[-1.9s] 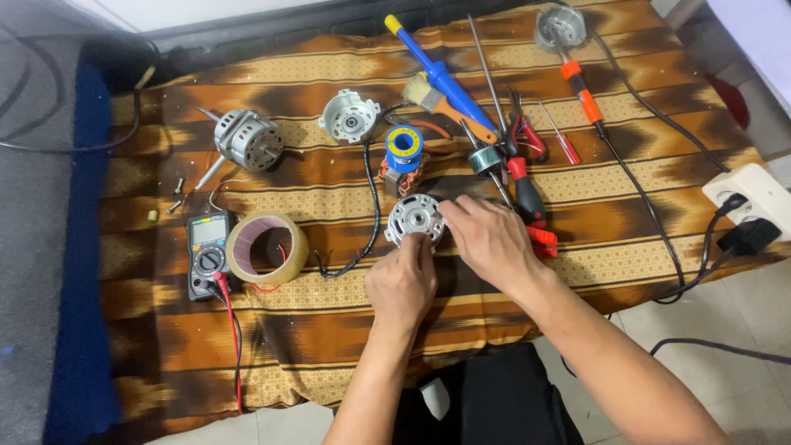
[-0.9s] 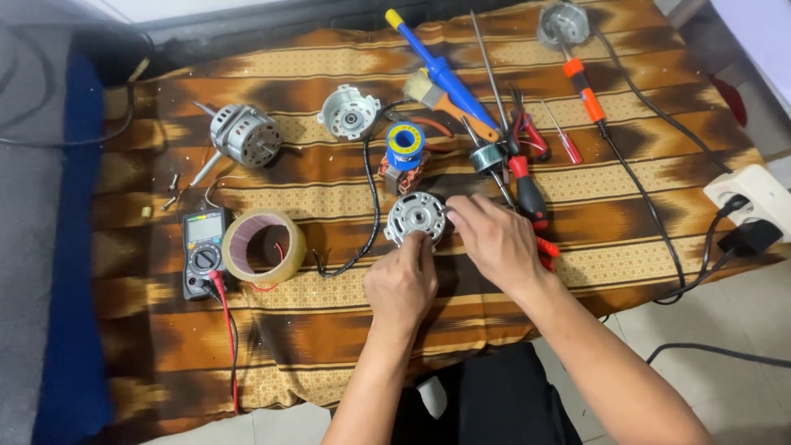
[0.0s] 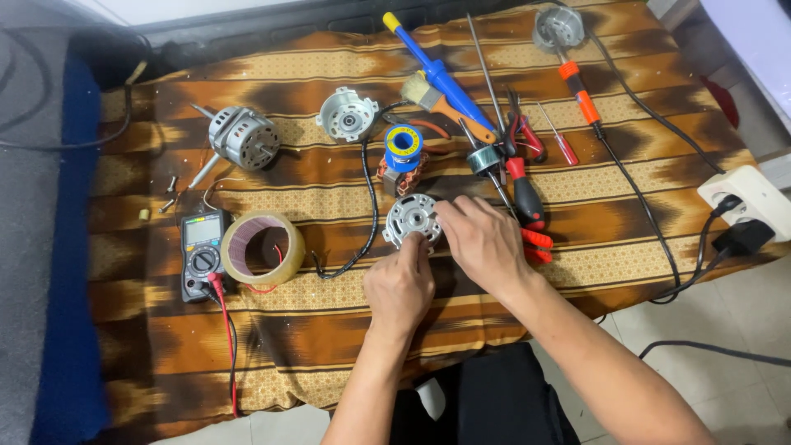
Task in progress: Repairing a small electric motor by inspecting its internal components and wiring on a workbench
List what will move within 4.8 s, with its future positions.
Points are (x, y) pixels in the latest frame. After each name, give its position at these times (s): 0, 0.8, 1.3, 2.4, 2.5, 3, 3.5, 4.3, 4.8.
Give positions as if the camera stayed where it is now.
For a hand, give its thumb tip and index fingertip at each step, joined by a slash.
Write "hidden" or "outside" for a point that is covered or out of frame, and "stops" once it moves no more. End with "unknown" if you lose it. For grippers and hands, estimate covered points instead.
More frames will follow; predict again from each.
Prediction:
right hand: (441, 220)/(440, 220) (449, 208)/(447, 205) (443, 215)/(439, 211) (448, 204)/(446, 204) (445, 210)/(444, 211) (441, 207)/(439, 204) (439, 217)/(437, 215) stops

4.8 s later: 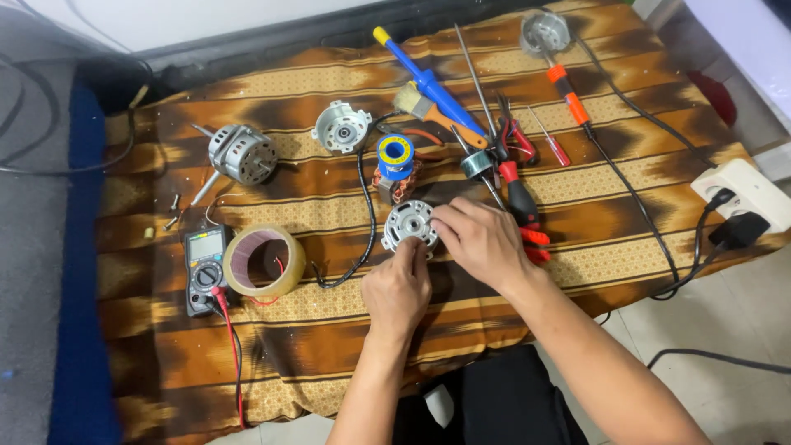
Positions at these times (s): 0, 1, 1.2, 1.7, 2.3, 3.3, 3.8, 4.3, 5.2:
left hand: (420, 247)/(418, 245) (423, 249)/(420, 246) (423, 248)/(419, 248) (423, 249)/(418, 247) (424, 251)/(420, 247) (395, 247)/(398, 248) (405, 230)/(395, 215) (412, 206)/(405, 210) (405, 207)/(397, 213)
right hand: (435, 221)/(435, 221) (437, 224)/(438, 220) (430, 212)/(430, 210) (433, 216)/(434, 214) (432, 213)/(435, 213) (430, 208)/(422, 195) (420, 221)/(419, 219) (422, 219)/(425, 222) (437, 215)/(425, 220)

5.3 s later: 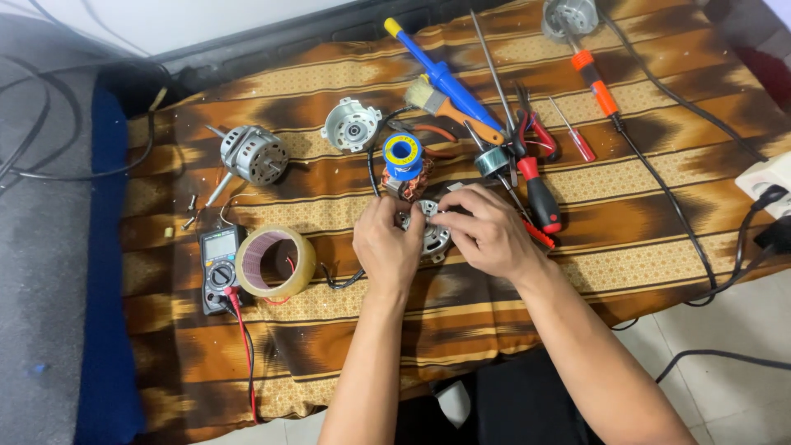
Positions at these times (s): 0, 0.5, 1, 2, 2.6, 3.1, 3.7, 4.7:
red utility knife: (530, 229) (530, 229) (530, 229) hidden (503, 188) (510, 193) (511, 182) (516, 189)
right hand: (450, 218)/(435, 223) (451, 217)/(435, 221) (449, 219)/(435, 222) (474, 207)/(459, 188) (454, 210)/(449, 213) (457, 215)/(454, 222) (453, 207)/(449, 213) (464, 216)/(460, 223)

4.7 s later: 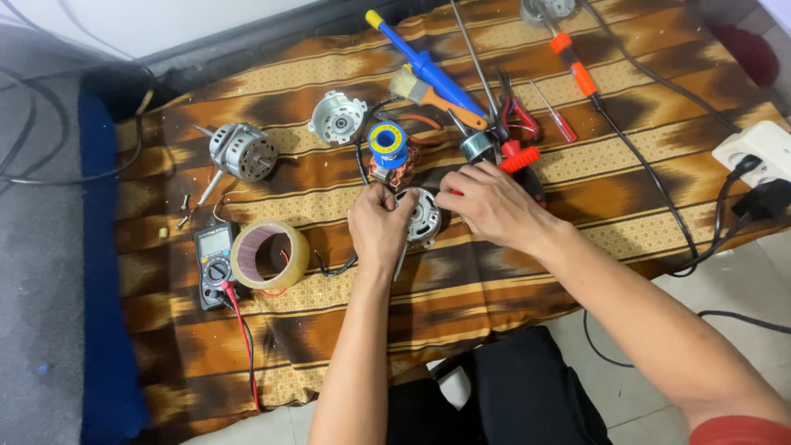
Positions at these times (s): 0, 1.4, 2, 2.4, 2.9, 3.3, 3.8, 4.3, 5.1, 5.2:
left hand: (415, 195)/(389, 215) (415, 195)/(388, 216) (415, 194)/(388, 216) (414, 194)/(391, 217) (399, 190)/(388, 220) (396, 189)/(390, 219) (390, 192)/(375, 230) (389, 192)/(377, 226) stops

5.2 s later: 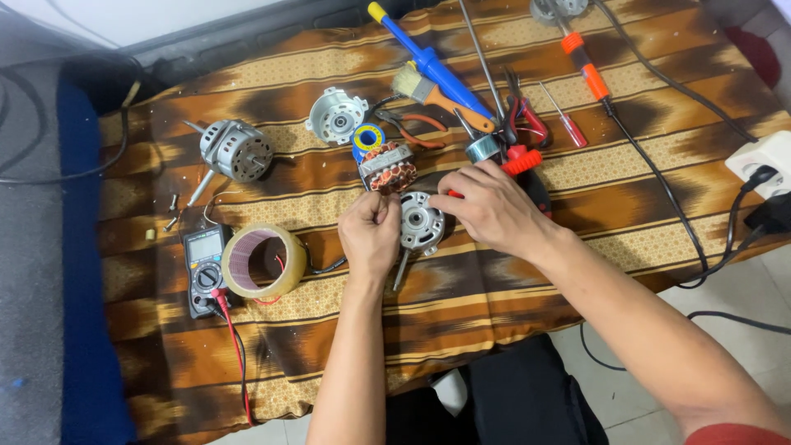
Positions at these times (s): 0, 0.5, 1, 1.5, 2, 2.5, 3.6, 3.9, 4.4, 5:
red utility knife: (502, 171) (499, 169) (538, 156) (528, 160) stops
left hand: (393, 200)/(381, 230) (384, 205)/(378, 226) (379, 203)/(369, 237) (374, 199)/(368, 236) (437, 210)/(440, 190) (429, 201)/(429, 198) (414, 194)/(414, 196) (416, 194)/(416, 195) (417, 195)/(415, 201) (410, 193)/(415, 200)
right hand: (448, 201)/(443, 208) (447, 204)/(442, 209) (466, 173)/(454, 167) (429, 210)/(426, 206) (444, 202)/(440, 214) (451, 187)/(446, 184) (432, 205)/(429, 206) (430, 207)/(431, 214) (432, 207)/(435, 215) (431, 213)/(430, 206)

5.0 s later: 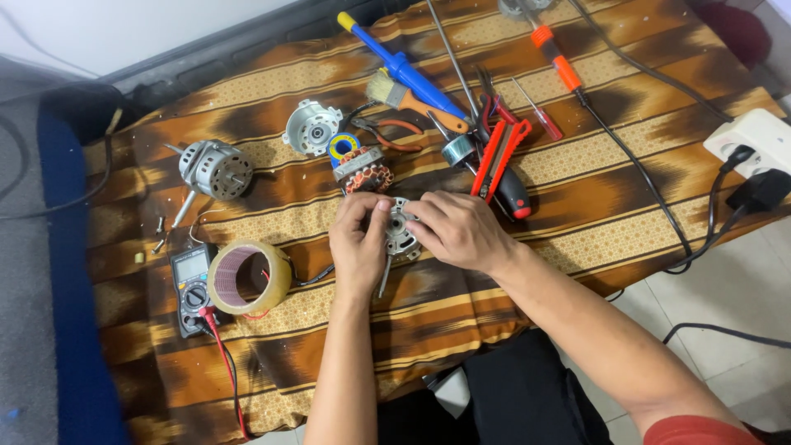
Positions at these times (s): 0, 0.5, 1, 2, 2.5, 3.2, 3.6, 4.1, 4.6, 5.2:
red utility knife: (497, 163) (497, 163) (497, 163) (497, 163) (482, 199) (490, 180) (481, 180) (456, 238) (448, 201) (448, 201)
left hand: (385, 201)/(391, 206) (385, 200)/(392, 206) (396, 206)/(395, 202) (396, 216)/(393, 216) (396, 221)/(394, 225) (416, 241)/(412, 235) (410, 238)/(408, 233) (401, 239)/(402, 235) (372, 227)/(381, 225) (380, 231)/(386, 227)
right hand: (406, 219)/(405, 212) (404, 221)/(398, 210) (409, 214)/(408, 211) (426, 199)/(423, 195) (468, 170)/(458, 153) (472, 186)/(471, 165) (488, 189)/(485, 175) (454, 218)/(449, 192) (388, 235)/(384, 222) (399, 228)/(407, 237)

